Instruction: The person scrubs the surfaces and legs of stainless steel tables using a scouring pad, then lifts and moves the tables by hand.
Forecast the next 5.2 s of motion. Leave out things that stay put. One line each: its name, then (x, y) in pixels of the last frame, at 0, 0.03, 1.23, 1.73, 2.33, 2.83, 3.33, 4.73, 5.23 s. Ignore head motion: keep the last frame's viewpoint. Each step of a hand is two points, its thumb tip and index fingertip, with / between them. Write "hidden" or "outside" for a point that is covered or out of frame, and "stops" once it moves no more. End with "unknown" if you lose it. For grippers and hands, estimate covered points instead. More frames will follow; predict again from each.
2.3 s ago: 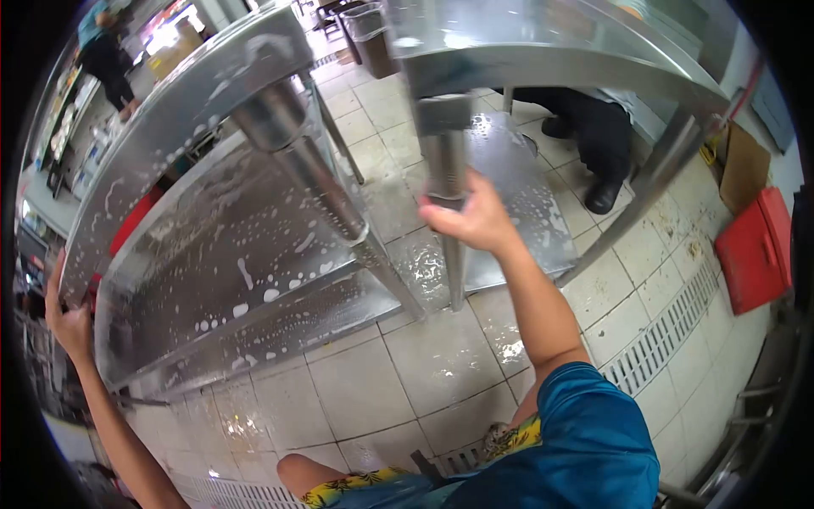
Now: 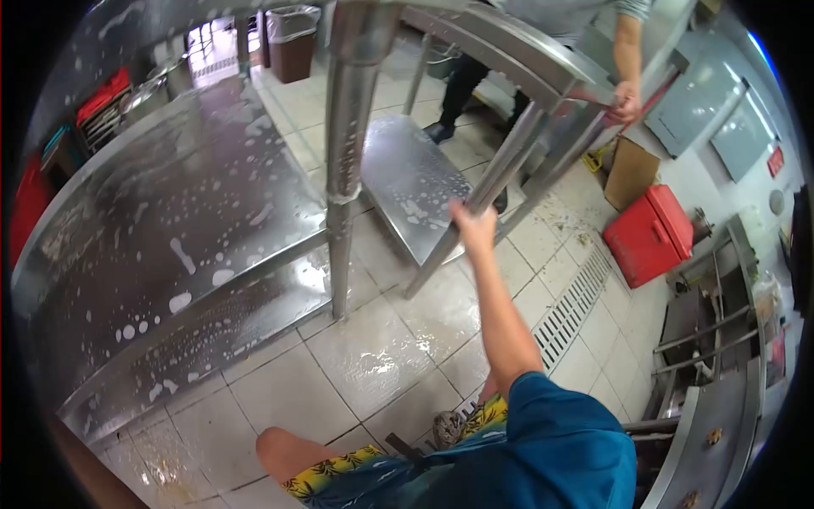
dark scouring pad: hidden hidden (451, 245) (455, 239) (460, 231) (440, 271) (441, 256) (410, 280) (409, 274)

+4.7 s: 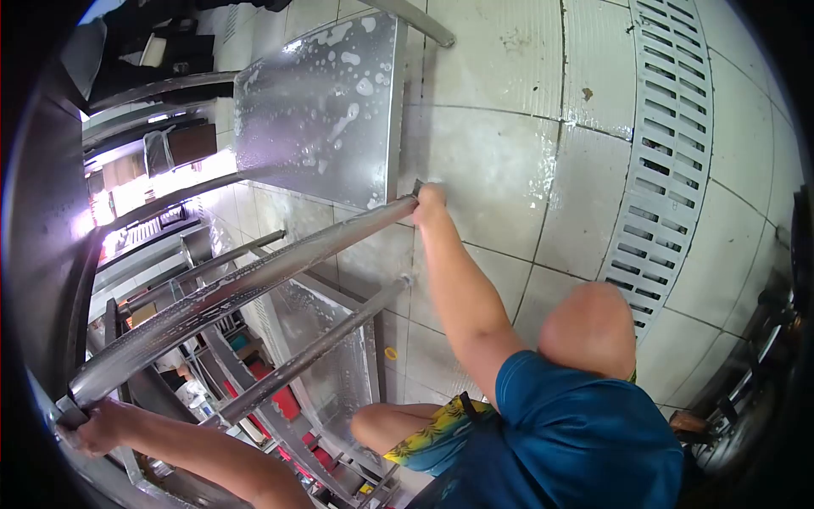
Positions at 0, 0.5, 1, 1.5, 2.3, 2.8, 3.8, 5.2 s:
dark scouring pad: (417, 191) (403, 198) (398, 189) (376, 184) hidden hidden hidden hidden
right hand: (423, 181)/(415, 183) (422, 183)/(410, 189) (410, 177)/(400, 179) (388, 165)/(377, 168) unknown

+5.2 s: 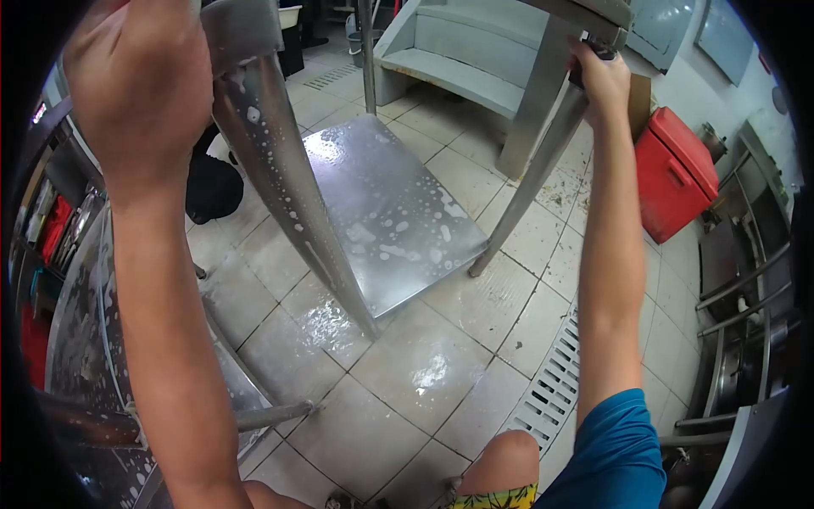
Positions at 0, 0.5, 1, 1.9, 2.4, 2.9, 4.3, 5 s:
dark scouring pad: (590, 56) (546, 151) (507, 224) (508, 232) (497, 246) (488, 258) (483, 265) (479, 262)
right hand: (572, 54)/(577, 58) (529, 141)/(539, 137) (493, 220)/(501, 212) (496, 223)/(504, 214) unknown

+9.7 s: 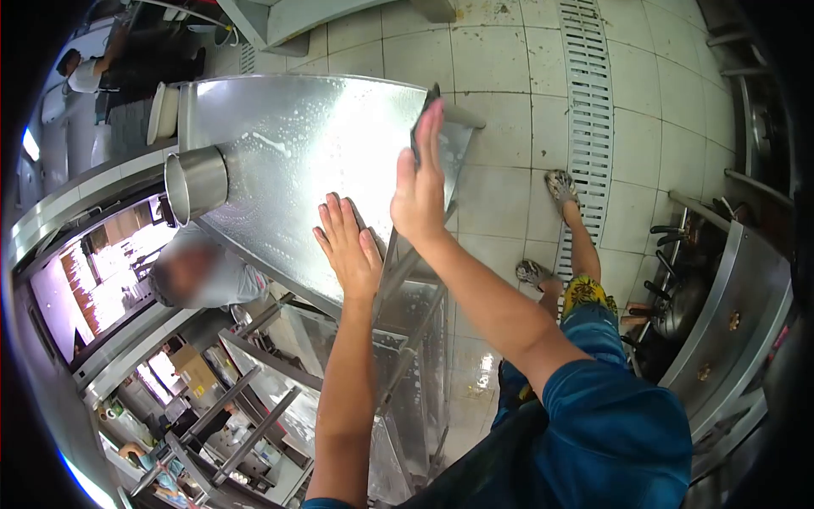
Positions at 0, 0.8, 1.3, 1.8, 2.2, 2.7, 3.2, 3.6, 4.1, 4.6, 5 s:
dark scouring pad: (425, 121) (428, 116) (451, 85) (255, 63) (290, 66) (290, 67) (249, 71) (440, 81) (627, 109) hidden hidden
left hand: (364, 230)/(343, 199) (367, 228)/(343, 198) (356, 189)/(331, 162) (313, 88)/(283, 85) (307, 85)/(279, 84) (310, 86)/(281, 86) (306, 74)/(274, 82) (303, 77)/(277, 74) (419, 220)/(389, 196) (589, 152)/(562, 140) (612, 35)/(602, 39)
right hand: (400, 171)/(429, 122) (405, 163)/(426, 115) (439, 88)/(418, 82) (265, 69)/(256, 72) (301, 70)/(285, 68) (301, 70)/(281, 69) (249, 87)/(245, 80) (451, 98)/(422, 88) (639, 91)/(616, 96) unknown

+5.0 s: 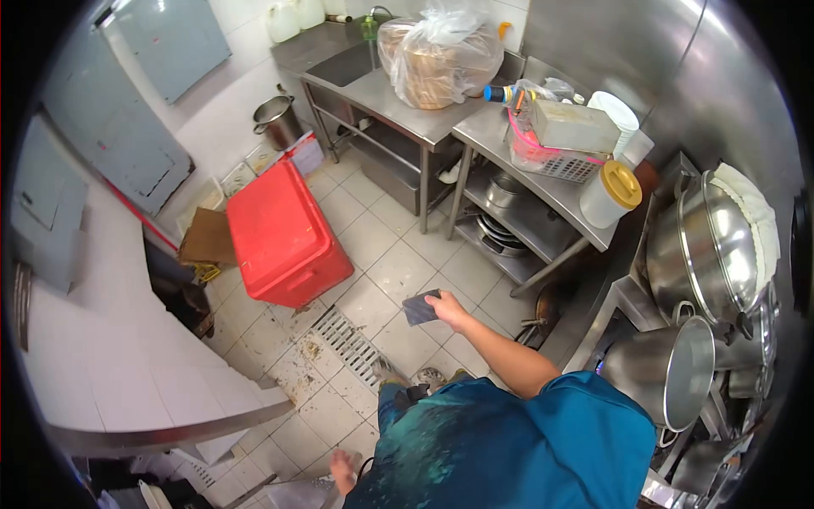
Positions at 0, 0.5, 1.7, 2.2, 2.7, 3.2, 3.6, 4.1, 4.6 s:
dark scouring pad: (421, 308) (426, 266) hidden hidden (441, 332) (536, 477) outside (567, 506) outside
left hand: (339, 449)/(340, 446) (329, 310)/(327, 307) unknown
right hand: (425, 297)/(424, 300) (436, 267)/(435, 264) unknown

